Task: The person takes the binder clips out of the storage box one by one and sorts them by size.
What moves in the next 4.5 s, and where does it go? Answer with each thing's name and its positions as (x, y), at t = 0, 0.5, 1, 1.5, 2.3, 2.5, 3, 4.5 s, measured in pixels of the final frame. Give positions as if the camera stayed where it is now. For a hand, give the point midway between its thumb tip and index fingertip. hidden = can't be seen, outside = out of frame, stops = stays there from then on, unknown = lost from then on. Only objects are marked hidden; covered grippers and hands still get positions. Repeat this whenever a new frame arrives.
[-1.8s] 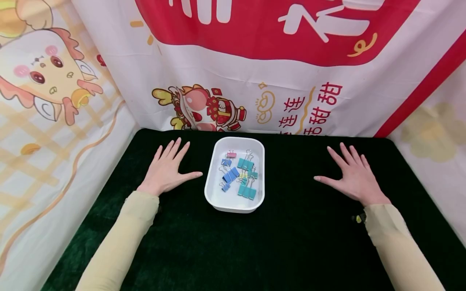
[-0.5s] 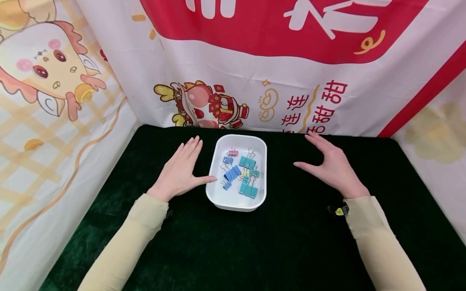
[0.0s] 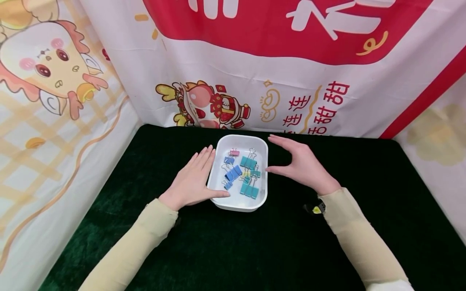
large blue binder clip: (233, 173) (233, 173) (233, 173) (232, 174) (234, 179) (233, 179) (231, 176) (280, 145)
right hand: (264, 154) (232, 157) (224, 165) (224, 167) (226, 179) (227, 181) (227, 175) (278, 144)

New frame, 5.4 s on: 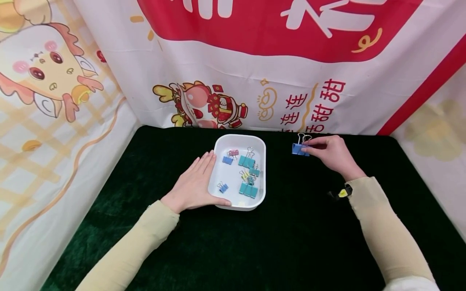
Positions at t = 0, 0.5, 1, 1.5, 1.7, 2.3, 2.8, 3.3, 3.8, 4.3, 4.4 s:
large blue binder clip: (300, 150) (293, 154) stops
right hand: (298, 147) (290, 152) (288, 154) (288, 154) (290, 150) (289, 137) (272, 142) (249, 156) (234, 170) (229, 179) (231, 179)

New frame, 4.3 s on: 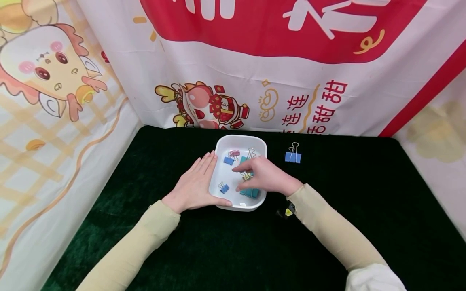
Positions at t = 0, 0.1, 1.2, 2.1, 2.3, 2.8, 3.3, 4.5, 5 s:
large teal binder clip: (250, 192) (250, 192) (238, 192) (236, 192) (236, 192) (235, 188) (231, 189) (229, 189) (227, 189)
right hand: (231, 179) (232, 180) (229, 179) (236, 190) (236, 191) (236, 186) (224, 183) (226, 185) (222, 184)

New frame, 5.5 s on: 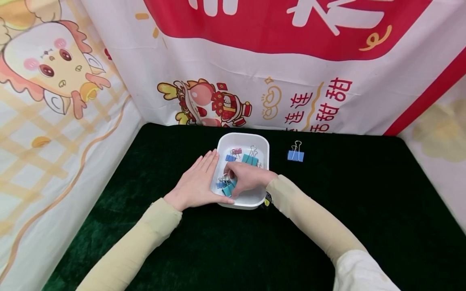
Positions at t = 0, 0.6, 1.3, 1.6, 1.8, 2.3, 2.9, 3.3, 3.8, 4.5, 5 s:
large teal binder clip: (229, 188) (233, 185) (237, 185) (243, 179) (246, 170) (278, 153) (323, 153) (327, 156) (325, 159) stops
right hand: (225, 185) (227, 177) (232, 174) (236, 167) (242, 160) (278, 147) (320, 141) (326, 142) (320, 146) (320, 144) (324, 121)

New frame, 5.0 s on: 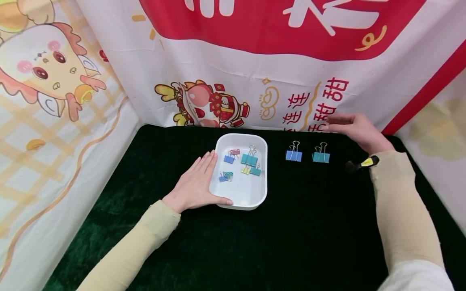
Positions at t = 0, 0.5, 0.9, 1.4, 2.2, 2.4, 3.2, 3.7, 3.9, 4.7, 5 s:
large teal binder clip: (249, 159) (249, 159) (249, 159) (249, 159) (241, 164) (238, 168) (235, 173) (239, 161) (248, 151) (309, 141) (333, 143)
right hand: (321, 121) (300, 118) (273, 131) (249, 143) (239, 156) (237, 161) (234, 175) (238, 163) (247, 155) (307, 143) (331, 144)

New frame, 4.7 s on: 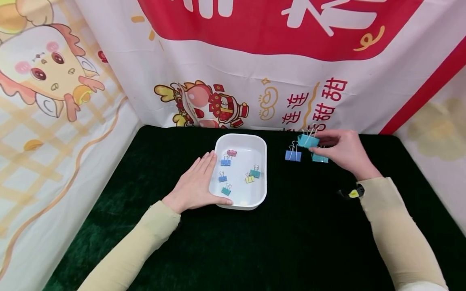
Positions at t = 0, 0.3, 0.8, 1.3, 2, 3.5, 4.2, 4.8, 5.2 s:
large teal binder clip: (308, 141) (332, 143) (352, 147) (347, 155) (351, 159) stops
right hand: (307, 143) (330, 144) (351, 148) (345, 154) (349, 157) (319, 124) (273, 140) (243, 158) (233, 162)

